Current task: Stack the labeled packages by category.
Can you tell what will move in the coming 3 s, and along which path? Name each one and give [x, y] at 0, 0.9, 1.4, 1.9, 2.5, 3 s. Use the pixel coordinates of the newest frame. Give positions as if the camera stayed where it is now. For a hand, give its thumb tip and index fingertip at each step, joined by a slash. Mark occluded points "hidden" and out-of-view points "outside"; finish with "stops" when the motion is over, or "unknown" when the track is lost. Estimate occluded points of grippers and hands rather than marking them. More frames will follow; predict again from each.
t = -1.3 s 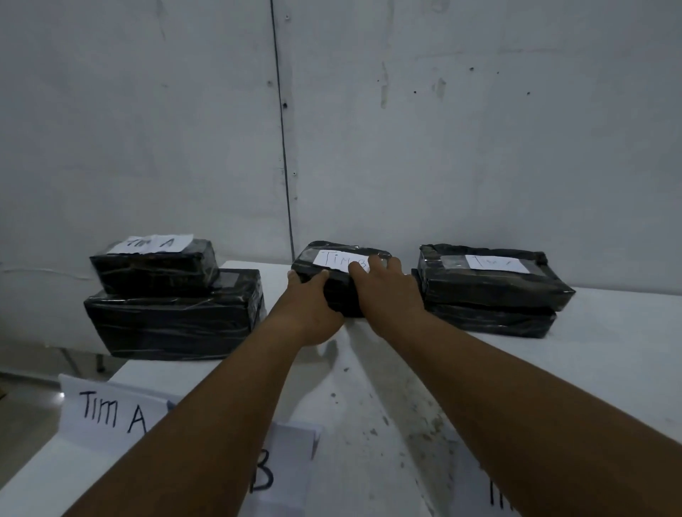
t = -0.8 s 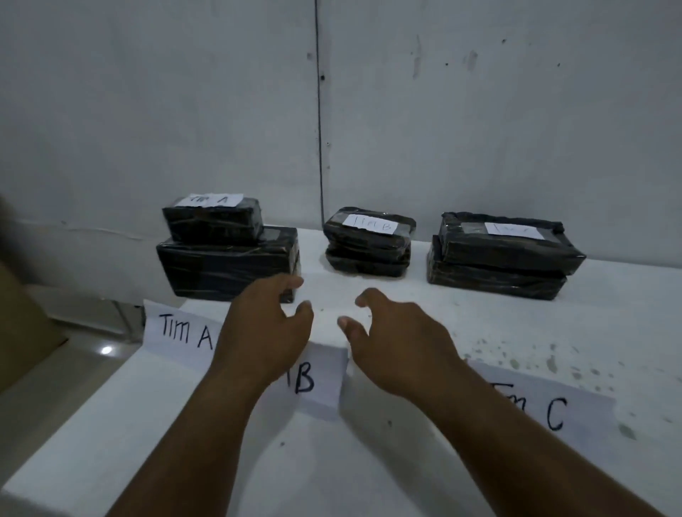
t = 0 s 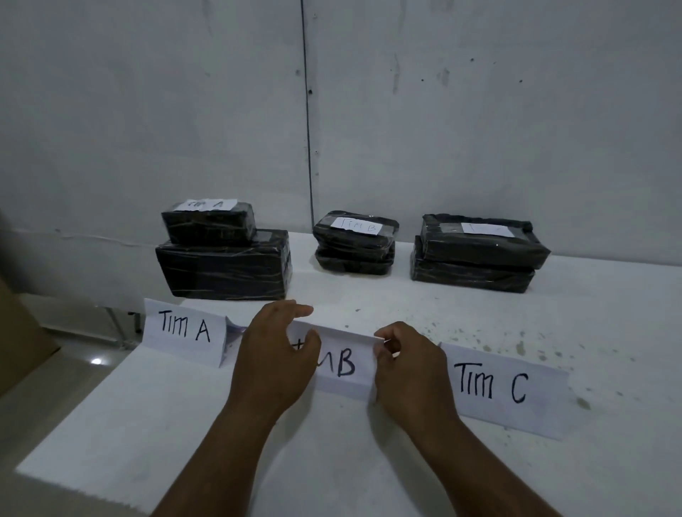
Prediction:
stack of black packages labeled Tim A: [222, 253] [222, 253] [222, 253] [233, 243] [250, 227] [258, 229]
folded paper Tim B sign: [325, 360] [340, 357] stops
left hand: [313, 328]/[308, 306] [260, 283]/[246, 256] [171, 247]/[145, 222] [195, 240]/[195, 214] [218, 235]/[216, 204] [226, 240]/[229, 216]
right hand: [380, 340]/[375, 341] [325, 296]/[344, 251] [239, 272]/[229, 199] [270, 258]/[251, 198] [288, 240]/[269, 184] [336, 250]/[332, 212]

